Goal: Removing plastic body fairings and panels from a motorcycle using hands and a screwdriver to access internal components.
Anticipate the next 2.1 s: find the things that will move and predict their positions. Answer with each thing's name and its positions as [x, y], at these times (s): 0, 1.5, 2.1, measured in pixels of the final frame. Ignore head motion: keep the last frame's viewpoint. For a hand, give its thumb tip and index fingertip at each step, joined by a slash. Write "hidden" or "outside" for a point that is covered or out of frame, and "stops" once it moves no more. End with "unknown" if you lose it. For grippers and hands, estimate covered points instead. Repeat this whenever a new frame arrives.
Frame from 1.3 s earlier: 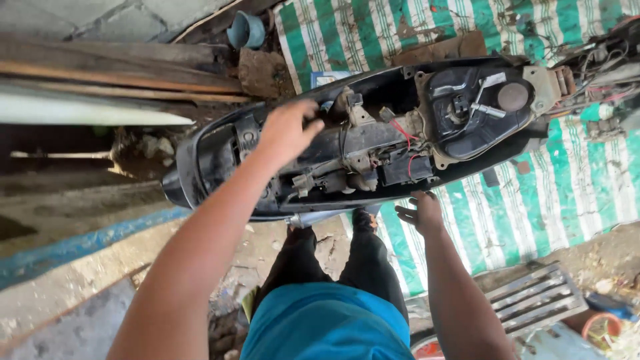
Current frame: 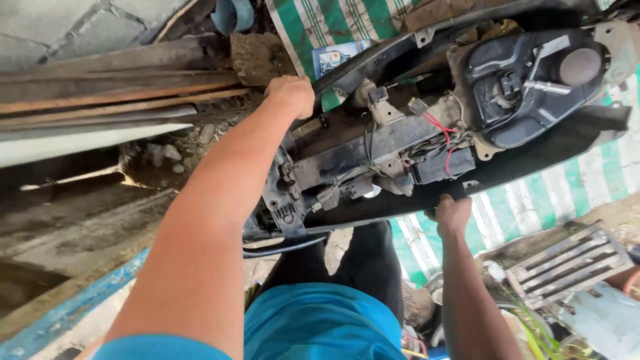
black plastic rear body fairing: [355, 68] [318, 114] [336, 122]
left hand: [305, 109]/[305, 84] [209, 227]/[171, 246] [224, 224]/[198, 236]
right hand: [441, 196]/[445, 196] [448, 96]/[463, 57] [439, 107]/[458, 58]

